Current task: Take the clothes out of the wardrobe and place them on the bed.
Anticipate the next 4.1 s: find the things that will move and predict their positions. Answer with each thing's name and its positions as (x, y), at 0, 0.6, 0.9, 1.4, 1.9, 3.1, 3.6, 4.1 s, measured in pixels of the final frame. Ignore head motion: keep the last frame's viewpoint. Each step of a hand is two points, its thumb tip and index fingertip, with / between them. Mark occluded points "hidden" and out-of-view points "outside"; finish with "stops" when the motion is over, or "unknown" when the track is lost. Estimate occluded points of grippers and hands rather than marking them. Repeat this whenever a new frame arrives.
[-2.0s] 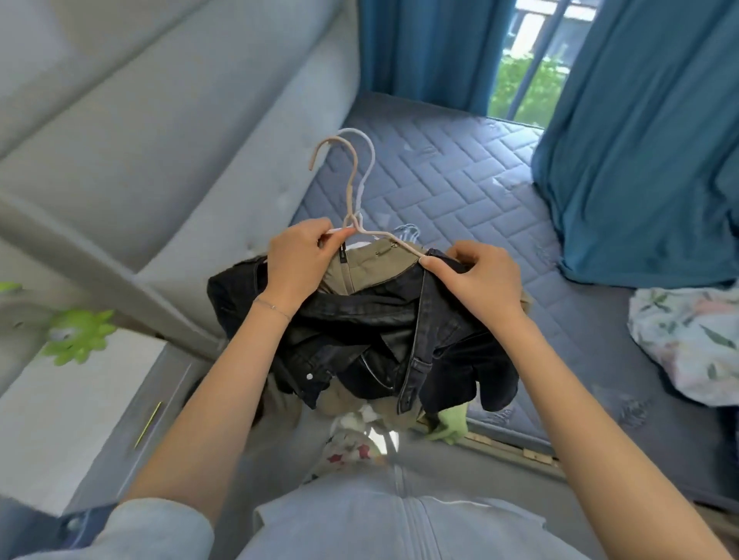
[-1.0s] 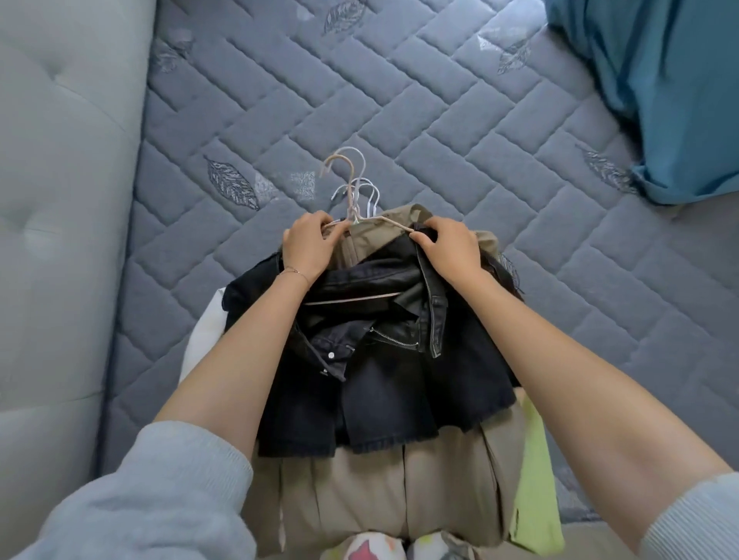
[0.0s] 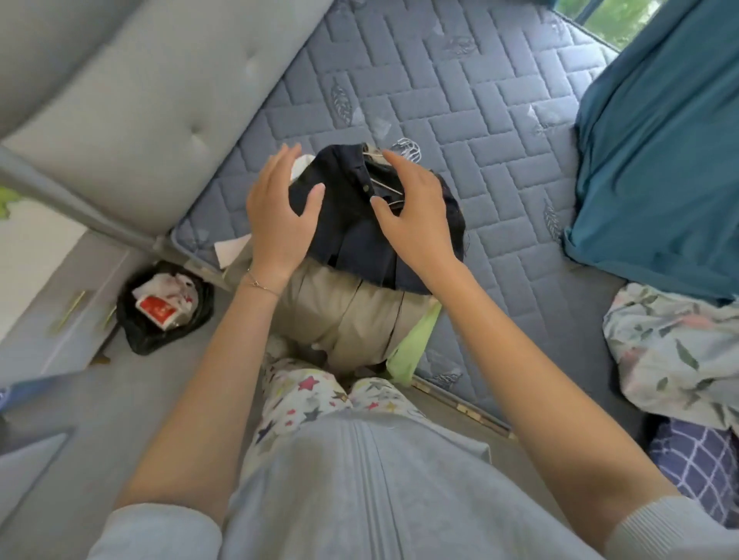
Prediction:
left hand: (317, 183)/(297, 148) outside outside outside unknown
right hand: (374, 197)/(386, 153) (38, 401)/outside outside outside unknown

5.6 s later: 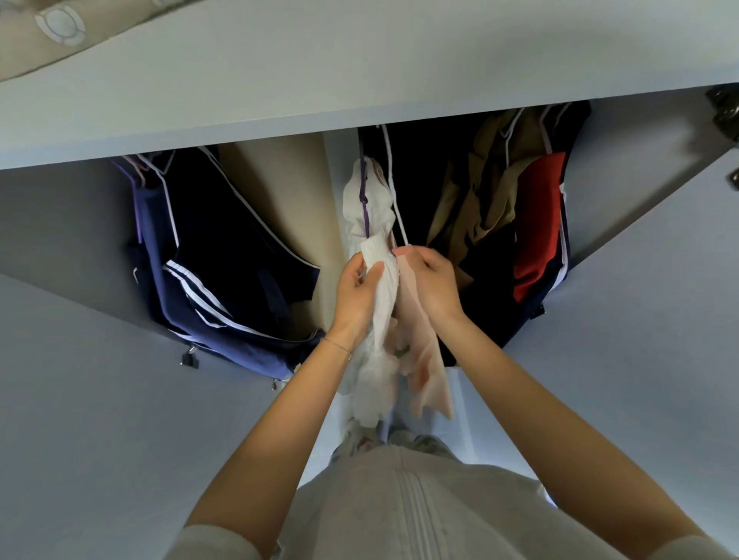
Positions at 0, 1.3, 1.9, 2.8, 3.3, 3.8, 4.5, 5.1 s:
white ruffled skirt on hanger: (376, 306) (438, 538) outside hidden outside outside hidden hidden
pale pink T-shirt on hanger: (418, 335) (385, 478) outside outside outside outside outside outside
left hand: (379, 268)/(382, 253) (502, 427)/(515, 390) outside unknown
right hand: (404, 254)/(393, 255) (517, 500)/(512, 550) outside unknown

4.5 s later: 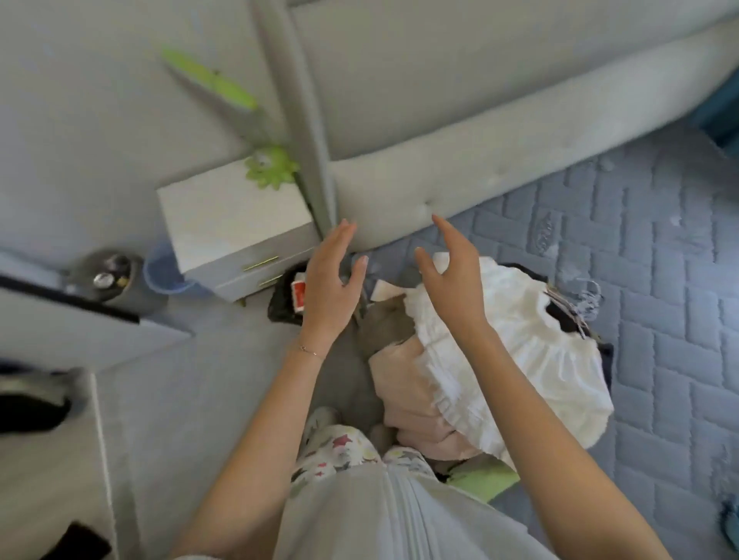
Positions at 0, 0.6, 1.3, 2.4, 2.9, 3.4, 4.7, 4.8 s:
left hand: (352, 258)/(343, 227) outside outside outside outside outside outside outside
right hand: (412, 248)/(426, 216) (14, 380)/outside outside outside outside outside outside outside

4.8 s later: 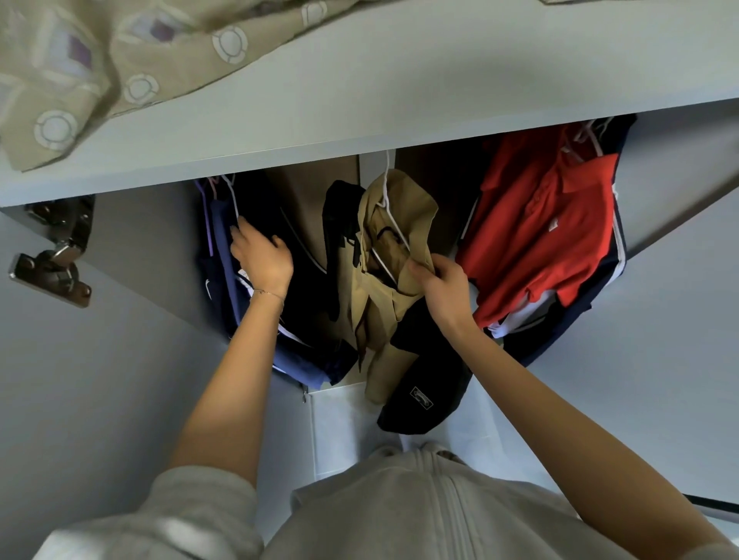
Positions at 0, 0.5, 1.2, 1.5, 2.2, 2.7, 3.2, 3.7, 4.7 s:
khaki and black jacket on hanger: (398, 291) (434, 282) (519, 248) (568, 255) outside outside hidden hidden hidden
navy white-striped track pants on hanger: (283, 294) (328, 293) (449, 354) (492, 353) (558, 494) outside outside hidden outside
left hand: (268, 237)/(237, 221) (305, 202)/(314, 192) (473, 268)/(476, 273) (533, 272)/(533, 279) (709, 431)/(669, 407) outside unknown
right hand: (412, 263)/(416, 281) (451, 255)/(454, 274) (527, 277)/(524, 296) (560, 298)/(561, 320) (704, 558)/outside outside unknown

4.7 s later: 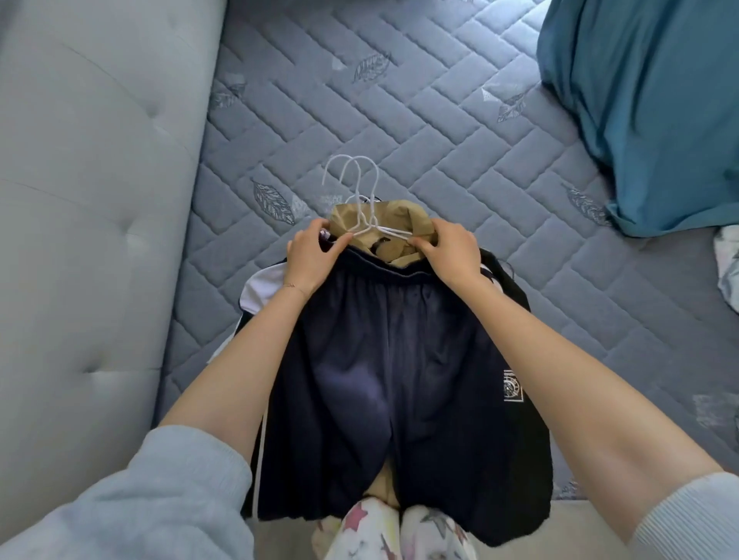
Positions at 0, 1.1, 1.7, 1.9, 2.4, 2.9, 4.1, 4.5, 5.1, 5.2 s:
khaki and black jacket on hanger: (387, 231) (367, 207) (390, 254) stops
navy white-striped track pants on hanger: (393, 381) (376, 347) (378, 450) stops
left hand: (352, 233)/(334, 237) (308, 239)/(296, 217) outside unknown
right hand: (411, 236)/(420, 236) (372, 223)/(385, 202) outside unknown

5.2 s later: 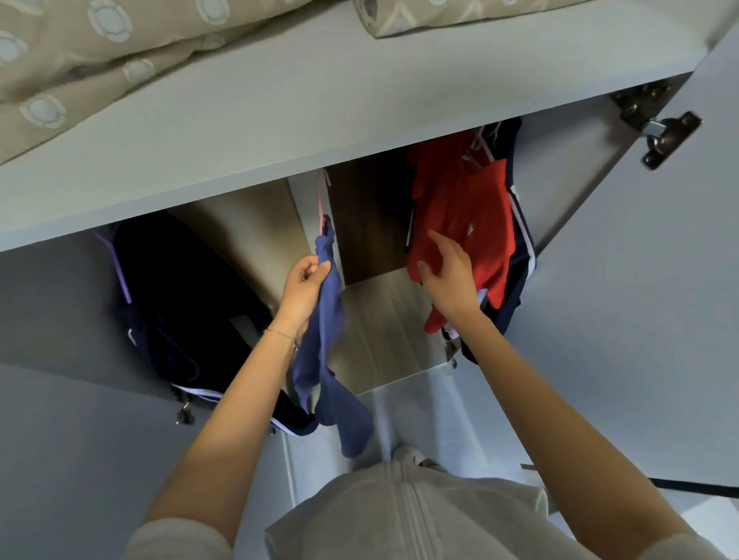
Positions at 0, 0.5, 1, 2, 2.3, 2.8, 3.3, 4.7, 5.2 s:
blue shorts on pink hanger: (327, 335) (376, 307) (384, 280) (387, 330) (406, 343) (512, 493) outside hidden outside
red polo shirt on hanger: (462, 219) (455, 228) (454, 239) (429, 294) (464, 281) (576, 370) outside hidden hidden
left hand: (327, 263)/(331, 269) (367, 261)/(371, 264) (367, 249)/(373, 250) (406, 267)/(412, 263) (434, 292)/(447, 286) (545, 373)/(537, 333) outside unknown
right hand: (423, 264)/(431, 233) (484, 208)/(504, 175) (479, 185)/(488, 193) (422, 273)/(421, 295) (459, 307)/(451, 316) (607, 477)/(592, 504) outside unknown

